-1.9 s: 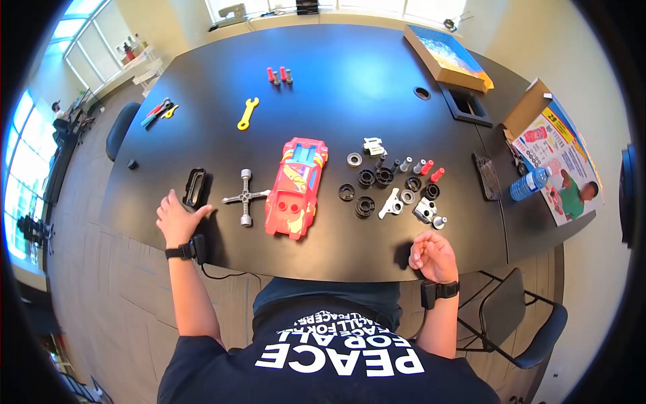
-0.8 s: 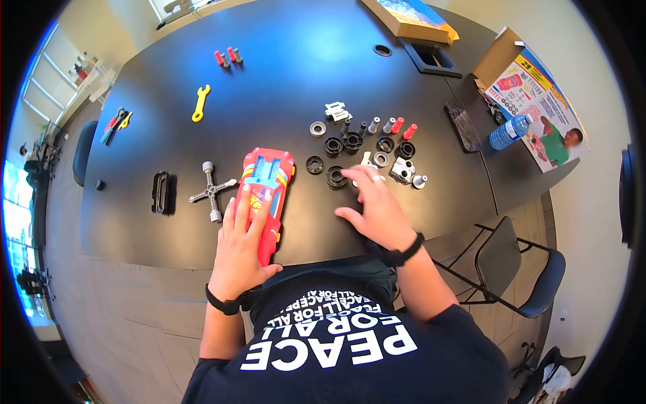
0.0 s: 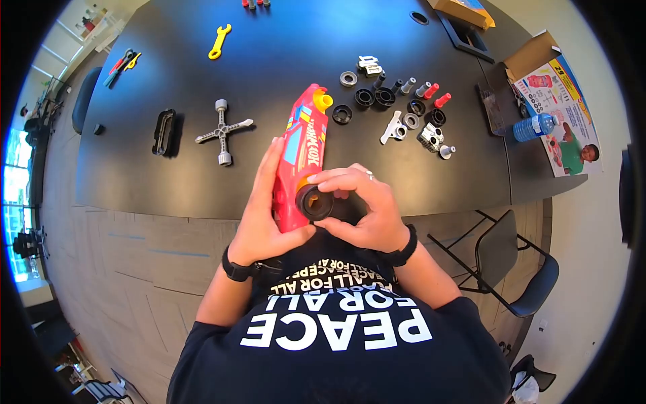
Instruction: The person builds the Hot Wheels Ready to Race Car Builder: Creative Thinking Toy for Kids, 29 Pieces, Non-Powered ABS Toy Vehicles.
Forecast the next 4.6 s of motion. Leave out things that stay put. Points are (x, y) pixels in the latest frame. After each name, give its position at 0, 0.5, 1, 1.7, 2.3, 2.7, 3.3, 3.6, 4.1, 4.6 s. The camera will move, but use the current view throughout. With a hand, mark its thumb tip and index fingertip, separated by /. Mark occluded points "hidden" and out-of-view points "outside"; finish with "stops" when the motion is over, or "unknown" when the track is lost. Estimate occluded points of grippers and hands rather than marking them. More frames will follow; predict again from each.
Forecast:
red toy car body: (304, 155) (291, 156) (281, 153) (267, 155) (283, 158) (279, 160) (281, 158) (283, 158) (289, 153) (262, 156)
black toy wheel: (315, 202) (292, 193) (270, 187) (266, 199) (291, 199) (287, 199) (284, 197) (285, 197) (280, 195) (246, 201)
black wheel rim: (342, 114) (342, 114) (342, 114) (337, 138) (305, 186) (292, 198) (284, 197) (283, 197) (280, 196) (242, 203)
left hand: (310, 220)/(276, 138) (295, 228)/(268, 139) (252, 205)/(255, 135) (258, 220)/(240, 138) (281, 215)/(259, 140) (278, 216)/(259, 140) (275, 211)/(257, 140) (275, 212)/(261, 140) (275, 201)/(270, 136) (228, 211)/(243, 146)
right hand: (321, 222)/(321, 184) (324, 212)/(321, 162) (431, 134)/(437, 117) (341, 142)/(337, 129) (308, 180)/(301, 162) (296, 188)/(290, 176) (289, 199)/(287, 180) (289, 213)/(285, 181) (346, 165)/(356, 139) (404, 146)/(406, 126)

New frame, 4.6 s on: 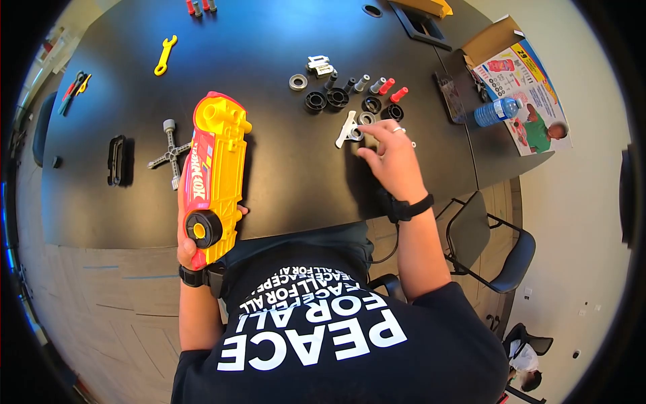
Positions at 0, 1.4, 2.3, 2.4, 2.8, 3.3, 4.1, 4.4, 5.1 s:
red toy car body: (214, 177) (216, 176) (210, 177) (209, 176) (214, 175) (215, 178) (120, 222) (125, 214) (234, 161)
gray cross lug wrench: (174, 154) (174, 154) (174, 154) (174, 154) (174, 154) (174, 154) (174, 154) (187, 159) (259, 226)
black toy wheel: (204, 228) (215, 226) (216, 221) (216, 221) (219, 223) (222, 225) (148, 260) (148, 244) (259, 197)
black wheel rim: (200, 230) (208, 229) (202, 228) (202, 229) hidden hidden (143, 267) (141, 249) (250, 206)
black toy bolt: (349, 85) (353, 85) (218, 233) (216, 230) (210, 242) (218, 232) (146, 273) (146, 250) (264, 201)
left hand: (187, 243)/(194, 168) (200, 239)/(200, 156) (203, 237)/(198, 153) (208, 239)/(198, 154) (220, 237)/(199, 154) (220, 237)/(199, 155) (140, 285)/(116, 222) (138, 266)/(117, 208) (259, 212)/(209, 144)
right hand: (362, 147)/(361, 127) (353, 86)/(352, 72) (227, 228)/(206, 215) (230, 226)/(194, 205) (225, 231)/(185, 226) (230, 236)/(207, 239) (202, 166)/(180, 131) (206, 146)/(199, 140) (332, 244)/(293, 224)

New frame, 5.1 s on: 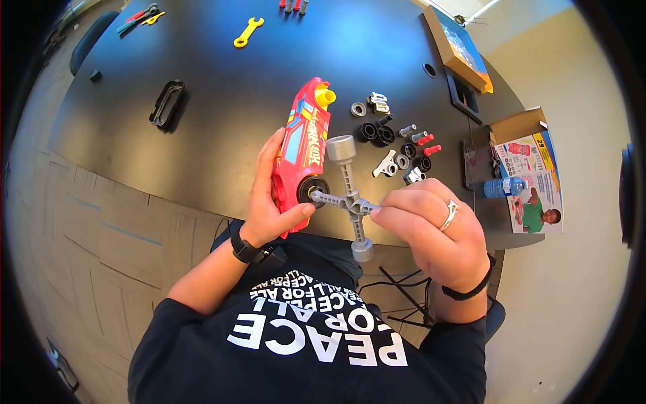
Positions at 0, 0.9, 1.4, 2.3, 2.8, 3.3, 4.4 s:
red toy car body: (303, 151) (305, 155) (305, 155) (270, 136) (267, 161) (255, 150) (272, 173)
gray cross lug wrench: (353, 204) (349, 211) (354, 208) (364, 197) (349, 188) stops
black toy wheel: (313, 191) (314, 197) (314, 198) (266, 188) (244, 203) hidden hidden
black toy wheel: (366, 132) (366, 132) (366, 132) (366, 132) (366, 132) (371, 129) (318, 182)
left hand: (312, 203)/(282, 129) (313, 210)/(283, 133) (314, 211)/(283, 132) (257, 196)/(256, 115) (229, 201)/(264, 146) (260, 202)/(263, 126) (256, 187)/(266, 152)
right hand: (393, 236)/(380, 210) (351, 225)/(370, 201) (344, 219)/(380, 199) (372, 186)/(374, 192) (365, 163)/(370, 154) (374, 137)/(368, 119) (322, 178)/(334, 152)

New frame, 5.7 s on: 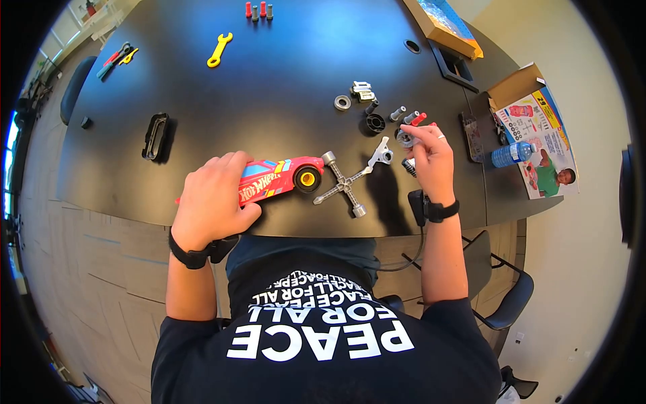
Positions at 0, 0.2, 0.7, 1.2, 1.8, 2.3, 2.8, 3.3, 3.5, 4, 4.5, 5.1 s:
gray wheel rim: (406, 138) (380, 160) (336, 178) (310, 184) (307, 180) (307, 177) stops
gray toy bolt: (398, 113) (398, 113) (398, 113) (398, 113) (398, 113) (398, 113) (398, 113) (398, 113) (398, 113) (394, 114) (331, 173) (315, 175)
right hand: (414, 140)/(406, 121) (388, 156)/(383, 140) (346, 175)/(343, 159) (319, 175)/(317, 169) (303, 191)/(305, 165) (297, 189)/(312, 166) (410, 156)/(415, 146) (425, 183)/(437, 166) (429, 166)/(440, 155) (394, 119)/(390, 105) (332, 178)/(322, 156) (354, 167)/(363, 159)

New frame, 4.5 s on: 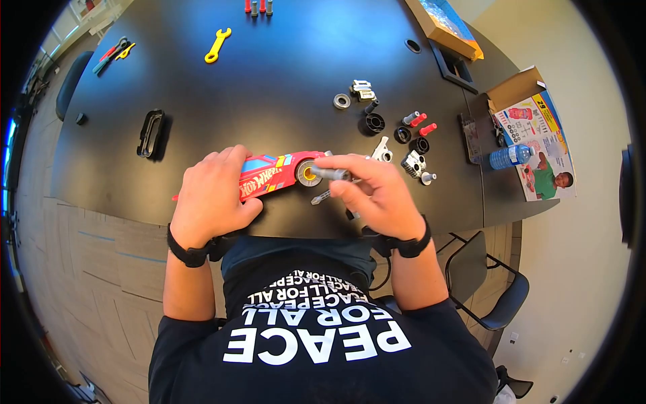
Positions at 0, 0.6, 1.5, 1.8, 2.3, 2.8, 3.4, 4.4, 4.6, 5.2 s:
red toy car body: (257, 176) (258, 176) (260, 176) (262, 174) (260, 174) (260, 174) (259, 175) (277, 170) (273, 164) (252, 149)
gray cross lug wrench: (342, 186) (342, 186) (381, 173) (354, 174) (332, 176) (322, 175) (326, 174) (368, 181) (364, 180) (358, 179)
gray toy bolt: (331, 174) (313, 175) (314, 172) (315, 168) (316, 169) (315, 170) hidden hidden hidden hidden
left hand: (248, 191)/(245, 161) (247, 192)/(244, 161) (249, 190)/(246, 160) (250, 188)/(246, 159) (249, 191)/(246, 158) (249, 189)/(244, 161) (249, 188)/(245, 160) (249, 168)/(284, 153) (241, 163)/(275, 155) (290, 204)/(248, 150)
right hand: (332, 179)/(322, 156) (353, 167)/(362, 160) (406, 171)/(409, 163) (380, 177)/(377, 165) (354, 194)/(356, 179) (332, 195)/(333, 178) (327, 182)/(353, 172) (379, 186)/(381, 180) (372, 187)/(378, 185) (414, 141)/(426, 131)

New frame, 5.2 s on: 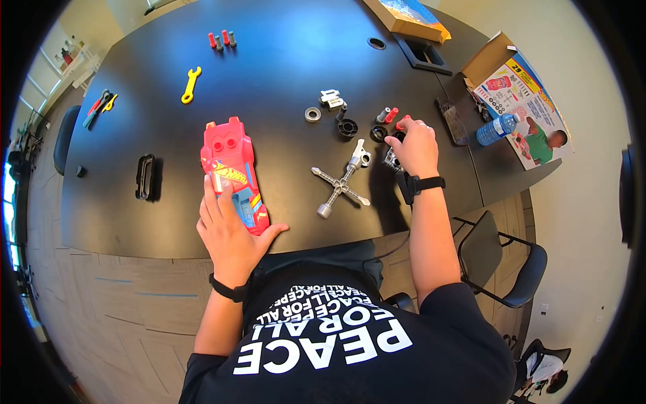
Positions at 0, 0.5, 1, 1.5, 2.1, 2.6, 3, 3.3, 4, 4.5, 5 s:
red toy car body: (233, 177) (236, 176) (232, 174) (226, 180) (231, 186) (234, 184) (233, 183) (234, 183) (229, 189) stops
black toy wheel: (399, 135) (399, 137) (399, 138) (378, 154) (230, 233) (223, 231) (224, 232) (225, 232) stops
gray wheel rim: (313, 114) (313, 114) (313, 114) (313, 114) (313, 114) (313, 114) (313, 114) (303, 129) (259, 204) (230, 237) (227, 238)
left hand: (278, 221)/(229, 178) (255, 227)/(224, 178) (259, 225)/(225, 174) (238, 232)/(205, 180) (221, 256)/(211, 186) (208, 248)/(207, 186) (209, 249)/(207, 186) (210, 249)/(207, 186) (213, 244)/(212, 188) (218, 252)/(211, 187) (222, 253)/(212, 188)
right hand: (391, 137)/(401, 125) (349, 134)/(358, 112) (393, 140)/(407, 127) (385, 167)/(386, 138) (243, 240)/(234, 231) (380, 137)/(386, 123) (337, 127)/(338, 113) (312, 135)/(301, 114) (258, 200)/(239, 189) (230, 227)/(221, 220) (228, 232)/(221, 222)

